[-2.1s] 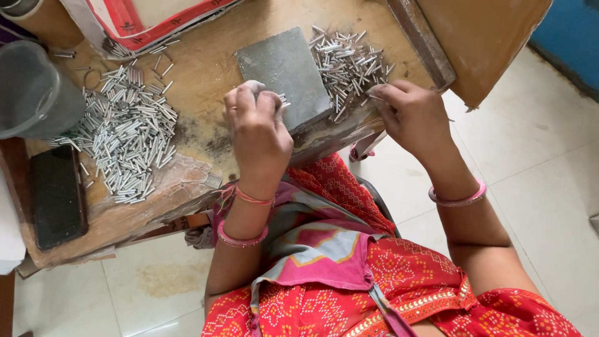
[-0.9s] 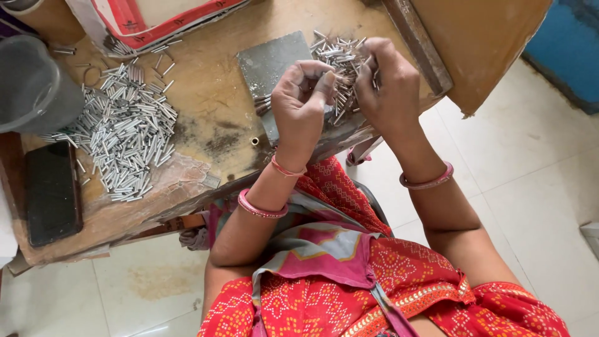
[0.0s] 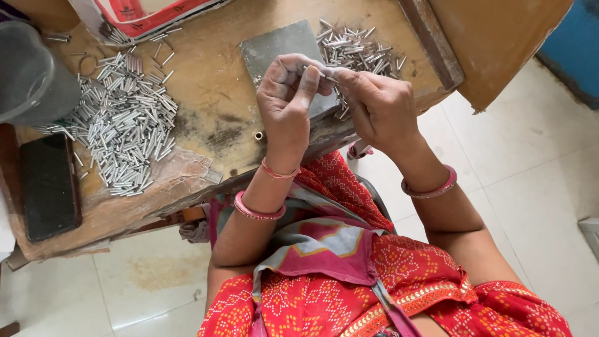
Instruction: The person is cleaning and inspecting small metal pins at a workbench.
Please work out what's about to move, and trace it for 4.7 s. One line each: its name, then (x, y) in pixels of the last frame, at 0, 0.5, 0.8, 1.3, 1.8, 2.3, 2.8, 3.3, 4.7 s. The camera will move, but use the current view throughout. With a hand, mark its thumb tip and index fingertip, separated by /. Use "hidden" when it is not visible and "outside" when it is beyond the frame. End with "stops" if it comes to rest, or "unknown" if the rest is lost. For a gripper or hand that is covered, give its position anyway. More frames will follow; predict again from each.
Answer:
small metal pin: (329, 79) (344, 121) (358, 135) (352, 131) (352, 145) (301, 107) (284, 95) stops
small metal pin: hidden (312, 86) (312, 86) (312, 86) (312, 86) (321, 90) (344, 119) (335, 115) (355, 133)
left hand: (312, 67)/(313, 66) (327, 113)/(325, 106) (350, 136)/(350, 128) (345, 135)/(345, 127) (344, 142)/(339, 137) (299, 110)/(296, 102) (336, 120)/(332, 115) (321, 113)/(317, 106) (342, 131)/(341, 124)
right hand: (346, 86)/(336, 67) (357, 129)/(347, 107) (357, 138)/(361, 134) (355, 140)/(360, 136) (355, 148)/(359, 143) (328, 87)/(325, 80) (344, 123)/(352, 113) (351, 118)/(344, 105) (357, 143)/(366, 136)

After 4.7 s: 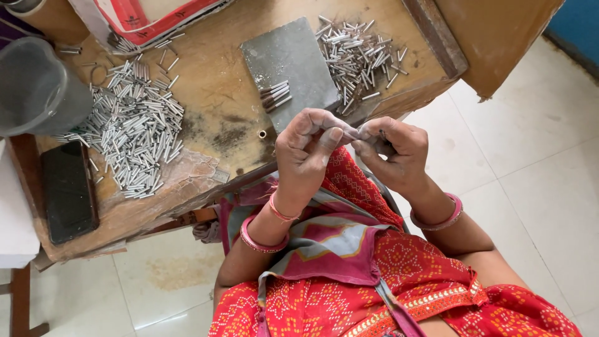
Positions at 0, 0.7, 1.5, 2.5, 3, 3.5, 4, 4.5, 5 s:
small metal pin: (350, 132) (357, 141) (289, 96) hidden hidden (283, 101) stops
small metal pin: hidden hidden (395, 99) (347, 66) (330, 105) (354, 120) (353, 124) (362, 133) (349, 126)
left hand: (339, 130)/(338, 123) (352, 140)/(346, 134) (290, 99)/(279, 90) (331, 87)/(329, 85) (321, 96)/(317, 92) (343, 120)/(341, 114) (342, 118)/(342, 115) (355, 130)/(348, 125) (343, 130)/(339, 126)
right hand: (355, 141)/(364, 135) (362, 147)/(365, 143) (401, 98)/(399, 93) (369, 65)/(351, 59) (340, 107)/(332, 72) (354, 127)/(352, 113) (357, 131)/(364, 127) (358, 141)/(366, 130) (364, 126)/(368, 125)

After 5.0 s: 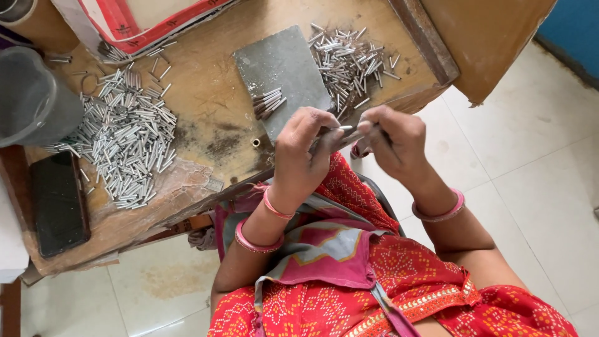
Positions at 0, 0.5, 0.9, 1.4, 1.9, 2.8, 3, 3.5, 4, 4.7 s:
small metal pin: (342, 127) (303, 115) (273, 105) (273, 105) (273, 105) (273, 105) (273, 105) (273, 105) hidden hidden
small metal pin: hidden (380, 93) (374, 67) (340, 87) (331, 106) (350, 131) (350, 128) (356, 141) (319, 118) (272, 115)
small metal pin: hidden hidden hidden hidden hidden hidden hidden hidden (369, 88) (346, 78)
left hand: (337, 131)/(332, 127) (308, 101)/(309, 98) (355, 95)/(359, 72) (331, 87)/(333, 89) (322, 97)/(316, 93) (343, 127)/(341, 122) (351, 134)/(346, 128) (351, 136)/(345, 130) (316, 121)/(315, 118) (344, 83)/(341, 78)
right hand: (357, 127)/(362, 125) (388, 100)/(391, 95) (372, 82)/(377, 75) (361, 52)/(354, 51) (334, 108)/(329, 77) (354, 141)/(361, 137) (355, 137)/(359, 137) (360, 144)/(363, 141) (374, 94)/(377, 91) (349, 89)/(354, 80)

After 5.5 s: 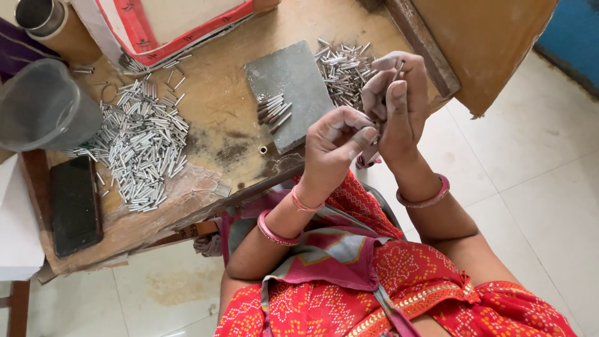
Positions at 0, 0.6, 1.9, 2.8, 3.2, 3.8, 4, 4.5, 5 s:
small metal pin: (400, 69) (331, 115) (357, 140) (358, 151) (285, 112) hidden hidden hidden hidden
small metal pin: (360, 115) (360, 115) (360, 115) (360, 115) (374, 116) (365, 95) (359, 95) (362, 95) (416, 89)
left hand: (372, 133)/(367, 130) (317, 107)/(314, 102) (355, 145)/(352, 137) (350, 154)/(346, 148) (284, 116)/(278, 108) (357, 97)/(357, 91) (354, 98)/(354, 92) (355, 97)/(352, 90) (381, 134)/(377, 133)
right hand: (398, 77)/(373, 75) (346, 124)/(335, 104) (362, 146)/(366, 145) (362, 151)/(366, 146) (393, 115)/(395, 110) (367, 100)/(370, 90) (364, 101)/(368, 92) (362, 101)/(367, 93) (416, 92)/(395, 85)

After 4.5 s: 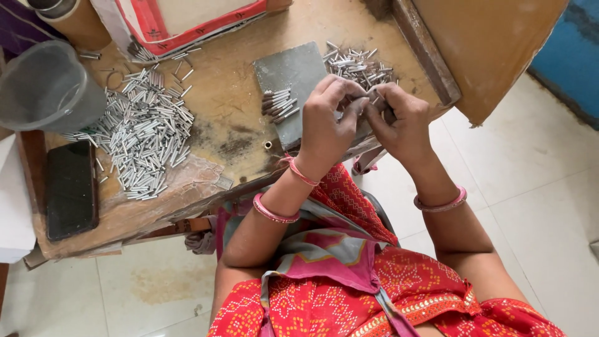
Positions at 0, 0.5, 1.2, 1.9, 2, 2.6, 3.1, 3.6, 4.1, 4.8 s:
small metal pin: (370, 98) (425, 94) (355, 135) (338, 133) (349, 139) (361, 145) (366, 149) (363, 148) (294, 112) hidden
small metal pin: (396, 85) (396, 85) (396, 85) (396, 85) (396, 85) (396, 85) (396, 85) (396, 85) (402, 83) (377, 135)
left hand: (361, 100)/(359, 93) (385, 138)/(381, 136) (342, 120)/(340, 119) (329, 126)/(325, 122) (338, 130)/(332, 127) (350, 139)/(349, 133) (362, 150)/(357, 144) (359, 143)/(354, 139) (297, 116)/(291, 109) (369, 152)/(371, 137)
right hand: (367, 105)/(372, 97) (422, 97)/(402, 89) (363, 138)/(356, 111) (358, 147)/(351, 129) (358, 147)/(352, 139) (364, 151)/(368, 148) (367, 155)/(371, 150) (364, 152)/(367, 148) (397, 90)/(407, 87) (383, 130)/(384, 129)

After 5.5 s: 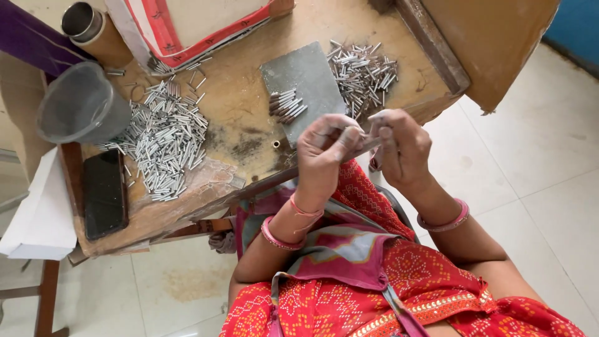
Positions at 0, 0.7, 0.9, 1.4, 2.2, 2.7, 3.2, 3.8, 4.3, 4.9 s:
small metal pin: (367, 137) (352, 140) (352, 141) (354, 147) (357, 151) (364, 159) (363, 155) (364, 161) (322, 133) (291, 121)
left hand: (357, 133)/(356, 132) (344, 136)/(340, 131) (347, 140)/(342, 136) (353, 147)/(347, 144) (348, 145)/(349, 142) (359, 155)/(356, 152) (360, 152)/(356, 148) (360, 160)/(357, 155) (321, 137)/(317, 134) (363, 113)/(360, 97)
right hand: (394, 122)/(385, 114) (361, 151)/(356, 126) (361, 153)/(354, 127) (362, 158)/(351, 130) (365, 160)/(371, 155) (364, 165)/(369, 159) (366, 161)/(372, 155) (369, 165)/(371, 162) (364, 117)/(355, 103) (369, 112)/(372, 103)

